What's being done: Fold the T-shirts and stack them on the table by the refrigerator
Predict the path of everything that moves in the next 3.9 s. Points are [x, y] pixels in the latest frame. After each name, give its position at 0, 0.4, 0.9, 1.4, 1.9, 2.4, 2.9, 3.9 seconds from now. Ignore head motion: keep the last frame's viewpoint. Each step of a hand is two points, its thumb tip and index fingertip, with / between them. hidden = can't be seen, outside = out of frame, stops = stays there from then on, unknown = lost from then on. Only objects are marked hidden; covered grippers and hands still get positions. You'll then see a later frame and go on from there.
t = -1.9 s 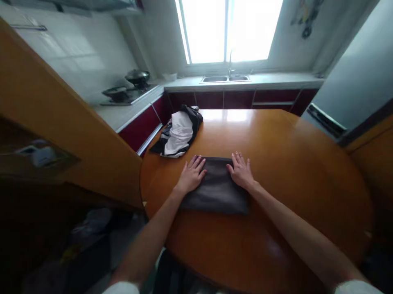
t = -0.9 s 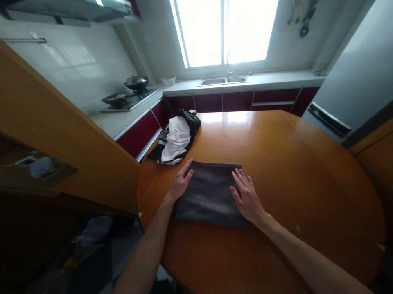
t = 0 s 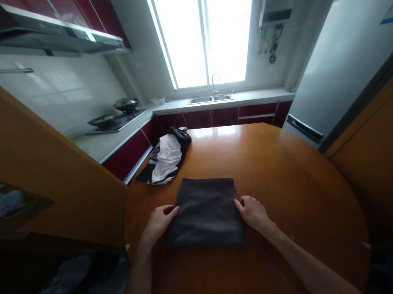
folded dark gray T-shirt: [207, 211] [207, 211] [238, 193] [302, 155] [311, 152] [308, 152] [303, 155] [303, 155]
left hand: [180, 207]/[178, 209] [180, 208]/[177, 209] [212, 191]/[209, 192] [281, 156]/[275, 159] [281, 148]/[279, 155] [234, 161]/[234, 168] [222, 169]/[225, 174] [223, 178]/[223, 170]
right hand: [236, 201]/[240, 209] [237, 203]/[238, 207] [262, 185]/[263, 189] [321, 144]/[321, 151] [289, 148]/[291, 143] [275, 140]/[279, 134] [260, 144]/[265, 136] [254, 161]/[255, 153]

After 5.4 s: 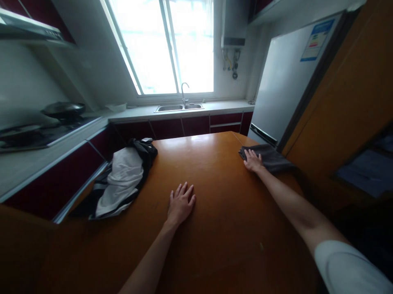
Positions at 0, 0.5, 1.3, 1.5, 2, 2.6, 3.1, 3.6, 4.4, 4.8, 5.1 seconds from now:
left hand: [194, 195]/[193, 186] [194, 195]/[193, 186] [196, 198]/[194, 188] [196, 198]/[194, 188] [196, 199]/[194, 189] [197, 200]/[194, 189] [122, 189]/[121, 183] [124, 196]/[103, 194] [107, 197]/[110, 191] [103, 188]/[107, 185] [114, 194]/[112, 187]
right hand: [245, 161]/[246, 151] [247, 159]/[247, 151] [209, 192]/[209, 182] stops

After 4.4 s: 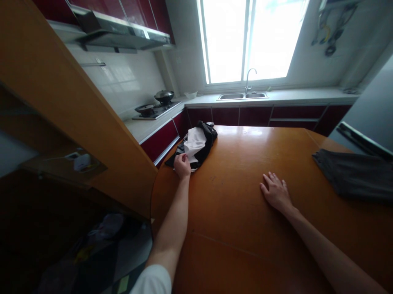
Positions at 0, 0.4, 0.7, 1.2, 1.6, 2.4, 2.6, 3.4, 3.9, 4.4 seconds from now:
white T-shirt: [194, 145] [196, 142] [196, 147] [193, 140] [193, 140] [192, 149] [195, 142] [241, 175] [241, 183] [249, 219]
black garment with white trim: [209, 137] [209, 137] [209, 137] [210, 140] [216, 130] [197, 147] stops
left hand: [185, 157]/[187, 154] [186, 149]/[188, 148] [189, 156]/[188, 151] [210, 130]/[206, 128] [225, 137]/[224, 137] [194, 123]/[193, 126] [203, 105]/[203, 106] [228, 162]/[229, 156] [225, 191]/[229, 186] [216, 166]/[219, 163]
right hand: [262, 183]/[264, 175] [262, 183]/[264, 176] [262, 183]/[264, 175] [261, 183]/[263, 175] [261, 182]/[262, 174] [261, 183]/[262, 174] [261, 182]/[262, 174] [287, 174]/[284, 167] [282, 190]/[275, 186] [313, 226]/[302, 225]

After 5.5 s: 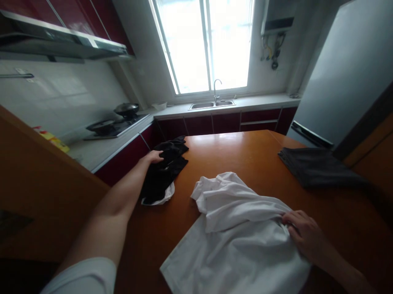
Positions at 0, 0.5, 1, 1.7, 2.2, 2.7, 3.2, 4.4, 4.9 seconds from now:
white T-shirt: [236, 238] [233, 239] [236, 238] [242, 234] [228, 116] [237, 171] [237, 172] [247, 187] [245, 187]
left hand: [165, 152]/[161, 147] [174, 173]/[173, 166] [204, 193]/[205, 183] [208, 179]/[207, 175] [193, 122]/[190, 117] [208, 195]/[205, 200] [206, 196]/[206, 196] [206, 199]/[207, 195] [202, 198]/[203, 199]
right hand: [289, 227]/[282, 226] [291, 231]/[282, 227] [273, 212]/[267, 205] [277, 190]/[277, 188] [271, 102]/[267, 101] [264, 185]/[259, 180] [235, 192]/[233, 194] [331, 226]/[323, 222] [317, 228]/[317, 219]

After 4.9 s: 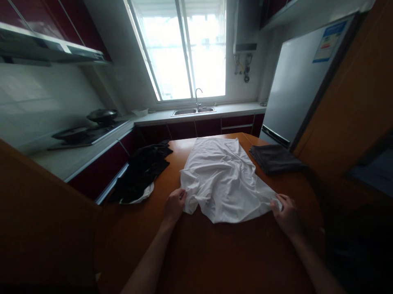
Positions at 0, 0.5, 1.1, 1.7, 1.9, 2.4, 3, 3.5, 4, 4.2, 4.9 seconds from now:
white T-shirt: [222, 180] [221, 185] [223, 185] [221, 203] [222, 209] [218, 208] [220, 207] [215, 217] stops
left hand: [185, 193]/[186, 195] [154, 200]/[152, 195] [184, 219]/[185, 215] [176, 246]/[177, 248] [174, 223]/[173, 213] [134, 209]/[133, 203] [176, 221]/[179, 207] [168, 245]/[171, 226] stops

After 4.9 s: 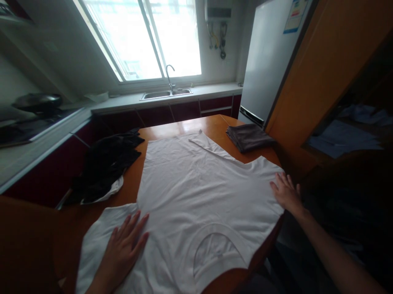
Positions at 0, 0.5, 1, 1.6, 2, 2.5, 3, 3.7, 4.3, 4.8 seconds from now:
white T-shirt: [193, 201] [194, 200] [194, 200] [192, 196] [196, 189] [195, 185] stops
left hand: [143, 235]/[147, 217] [156, 211]/[158, 199] [151, 162]/[151, 157] [155, 150]/[155, 146] [156, 148]/[155, 145] [153, 146]/[151, 142] [158, 142]/[152, 140] [179, 160]/[180, 149] [186, 232]/[191, 206] [180, 242]/[178, 215]
right hand: [272, 181]/[276, 174] [244, 174]/[247, 167] [197, 152]/[197, 148] [193, 133]/[195, 134] [215, 116]/[215, 121] [214, 122]/[213, 124] [209, 131]/[214, 127] [194, 151]/[191, 144] [216, 216]/[206, 199] [223, 215]/[214, 198]

